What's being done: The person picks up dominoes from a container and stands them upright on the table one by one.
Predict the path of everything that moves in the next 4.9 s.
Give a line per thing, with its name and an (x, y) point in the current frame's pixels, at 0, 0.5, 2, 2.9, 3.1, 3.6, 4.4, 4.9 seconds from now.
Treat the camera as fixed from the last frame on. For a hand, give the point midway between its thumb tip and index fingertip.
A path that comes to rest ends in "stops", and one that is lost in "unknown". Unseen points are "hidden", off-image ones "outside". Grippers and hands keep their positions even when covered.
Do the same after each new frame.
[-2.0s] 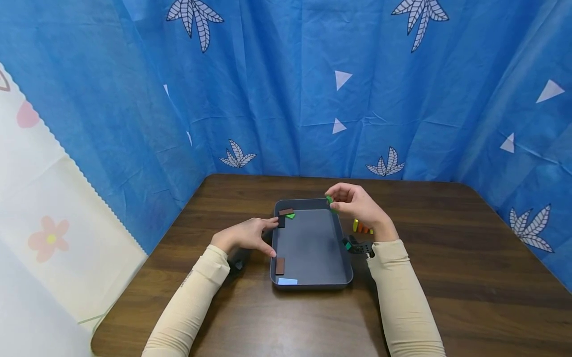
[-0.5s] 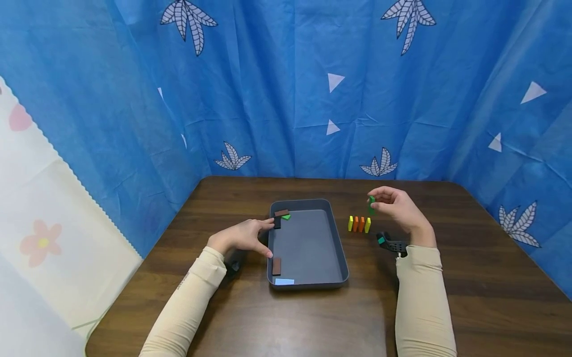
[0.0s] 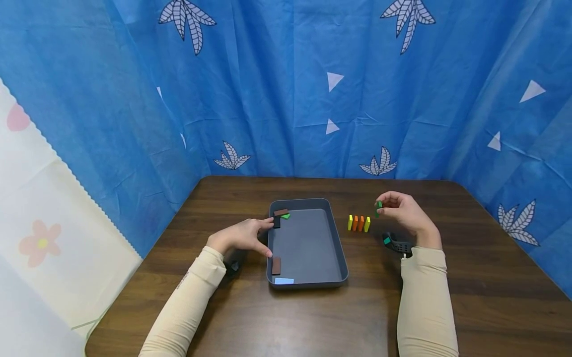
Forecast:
green domino: (379, 207) (380, 210) (374, 222) stops
right hand: (379, 207) (379, 210) (375, 223) (373, 224) (374, 225) (386, 222) (320, 193) (289, 195)

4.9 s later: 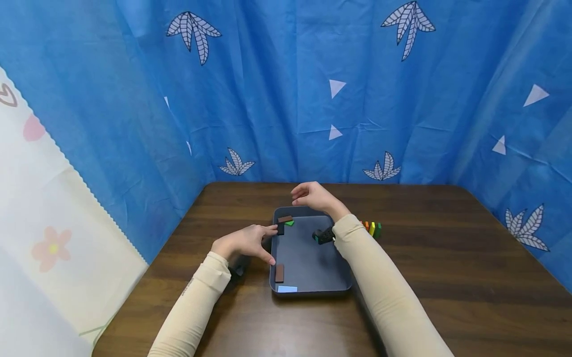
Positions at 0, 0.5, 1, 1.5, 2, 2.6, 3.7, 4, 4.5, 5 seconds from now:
brown domino: (285, 219) (285, 219) (284, 219) (285, 218) (285, 220) (284, 220) (290, 215) (295, 209) (313, 202) (337, 199)
right hand: (292, 200) (290, 212) (288, 217) (288, 221) (286, 225) (287, 226) (294, 214) (298, 209) (314, 196) (339, 190)

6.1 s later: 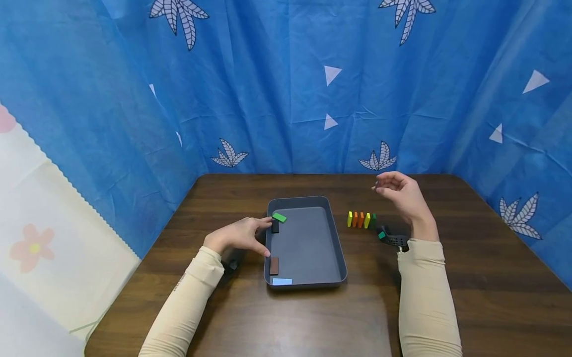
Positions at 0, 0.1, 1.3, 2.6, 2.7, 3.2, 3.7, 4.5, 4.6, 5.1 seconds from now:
brown domino: (375, 184) (377, 187) (379, 219) stops
right hand: (378, 185) (380, 187) (383, 215) (380, 221) (380, 221) (386, 218) (390, 185) (306, 180) (299, 182) (282, 204)

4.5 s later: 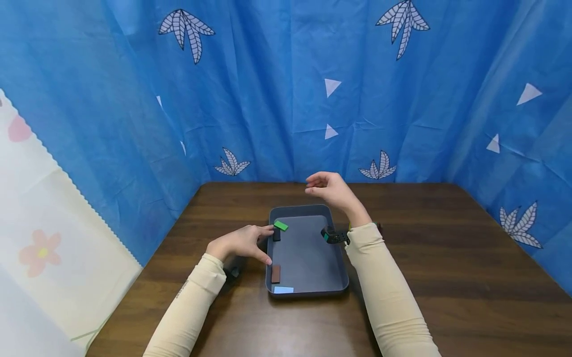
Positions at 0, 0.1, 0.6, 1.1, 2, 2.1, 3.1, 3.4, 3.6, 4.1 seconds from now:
right hand: (306, 187) (299, 189) (283, 211) (282, 224) (282, 231) (282, 232) (283, 227) (282, 226) (282, 225) (283, 219)

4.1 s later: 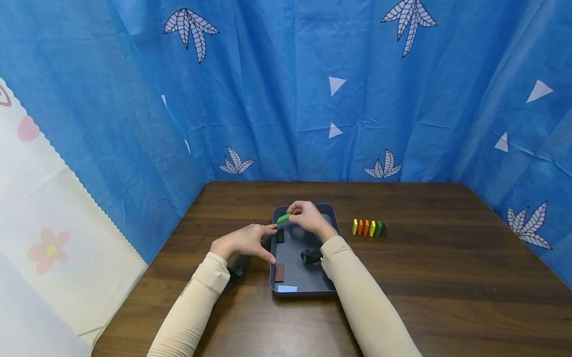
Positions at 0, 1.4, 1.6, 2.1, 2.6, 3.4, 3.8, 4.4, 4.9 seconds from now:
green domino: (283, 218) (300, 195) (306, 195) (323, 197) (349, 196) (390, 208) (395, 217) (391, 228) (391, 228)
right hand: (287, 218) (301, 188) (307, 189) (323, 191) (350, 190) (394, 203) (397, 214) (393, 224) (391, 226)

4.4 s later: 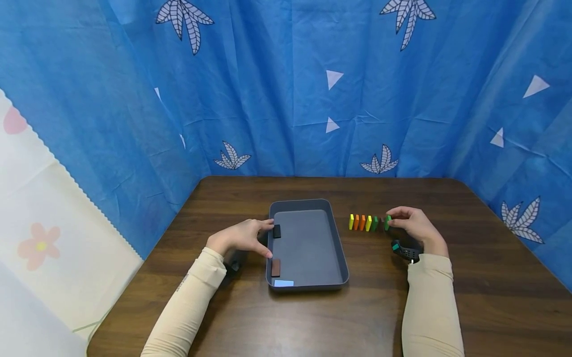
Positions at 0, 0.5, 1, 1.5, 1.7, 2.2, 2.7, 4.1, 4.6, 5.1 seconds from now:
right hand: (389, 220) (387, 221) (388, 222) (394, 202) (386, 192) (329, 192) (294, 202) (274, 234) (275, 233) (281, 224)

